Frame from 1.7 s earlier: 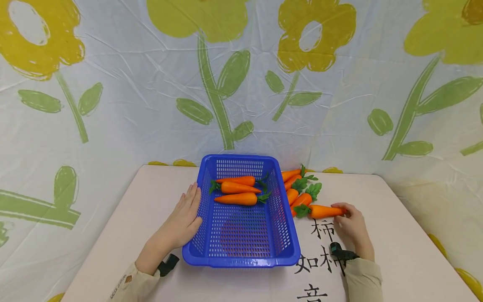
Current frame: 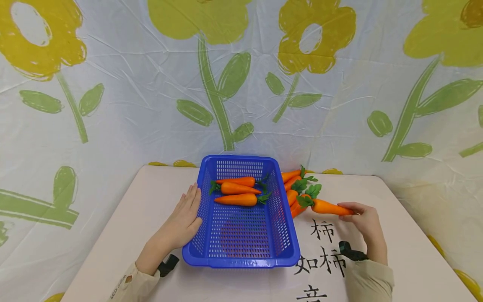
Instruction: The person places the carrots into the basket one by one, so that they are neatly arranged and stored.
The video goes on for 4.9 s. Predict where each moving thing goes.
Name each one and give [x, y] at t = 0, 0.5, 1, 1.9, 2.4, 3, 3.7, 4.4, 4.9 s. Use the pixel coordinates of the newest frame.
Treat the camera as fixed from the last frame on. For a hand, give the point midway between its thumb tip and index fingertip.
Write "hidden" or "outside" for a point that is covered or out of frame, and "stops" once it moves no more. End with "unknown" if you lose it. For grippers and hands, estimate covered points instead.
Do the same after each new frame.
orange toy carrot with green leaves: [327, 207] [326, 197] [315, 190] [270, 178] [245, 189] [229, 201] [232, 210] [231, 208] [232, 206]
right hand: [343, 212] [341, 202] [333, 193] [290, 177] [265, 185] [247, 199] [244, 207] [244, 201] [247, 201]

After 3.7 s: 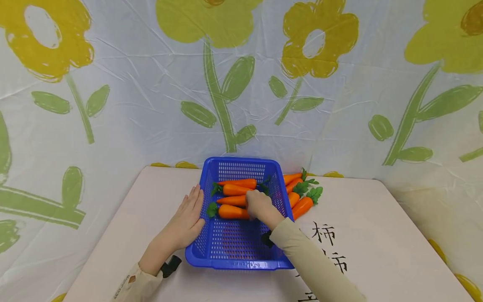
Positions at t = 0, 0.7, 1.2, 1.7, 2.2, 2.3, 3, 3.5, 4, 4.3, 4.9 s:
right hand: [246, 209] [247, 204] [250, 204] [249, 199] [268, 179] [276, 176] [321, 181] [319, 190] [310, 200] [307, 205] [307, 210]

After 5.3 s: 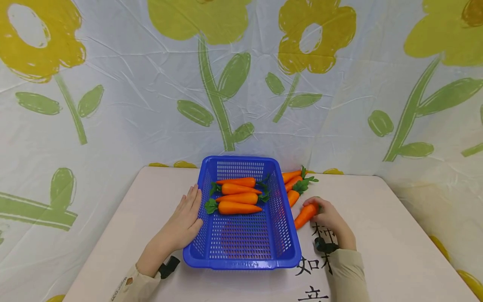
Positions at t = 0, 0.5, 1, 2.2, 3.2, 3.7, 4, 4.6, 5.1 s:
dark orange toy carrot with green leaves: [306, 215] [312, 217] [315, 213] [313, 196] [279, 179] [255, 185] [243, 198] [235, 211] [239, 219]
right hand: [309, 213] [315, 216] [319, 213] [315, 197] [285, 183] [263, 188] [251, 199] [243, 210] [246, 217]

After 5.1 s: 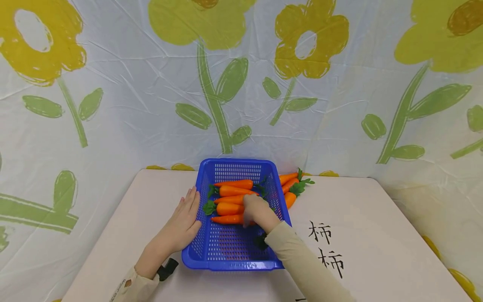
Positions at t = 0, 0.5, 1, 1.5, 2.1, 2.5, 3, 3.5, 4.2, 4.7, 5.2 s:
orange toy carrot with bushy leaves: [289, 200] [289, 200] [289, 200] [289, 200] [289, 200] [289, 200] [290, 202] [291, 206] [303, 202] [310, 191] [291, 188]
right hand: [244, 218] [244, 215] [251, 199] [270, 184] [300, 173] [297, 184] [292, 202] [294, 206] [311, 198] [318, 187] [298, 183]

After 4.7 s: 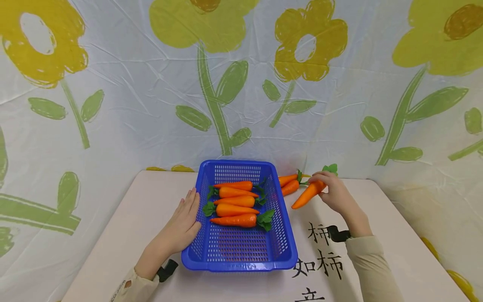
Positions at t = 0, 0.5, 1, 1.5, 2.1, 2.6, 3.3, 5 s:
orange toy carrot with bushy leaves: [309, 193] [291, 188] [264, 199] [244, 214] [234, 233] [236, 241] stops
right hand: [317, 188] [298, 184] [271, 196] [253, 214] [242, 235] [244, 245] [246, 238] unknown

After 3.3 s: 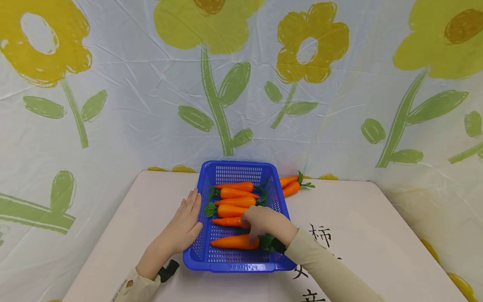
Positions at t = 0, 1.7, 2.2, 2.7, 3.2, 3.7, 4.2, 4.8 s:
orange toy carrot with green leaves: [291, 189] hidden hidden hidden [311, 194] [314, 186] [302, 172] [271, 166]

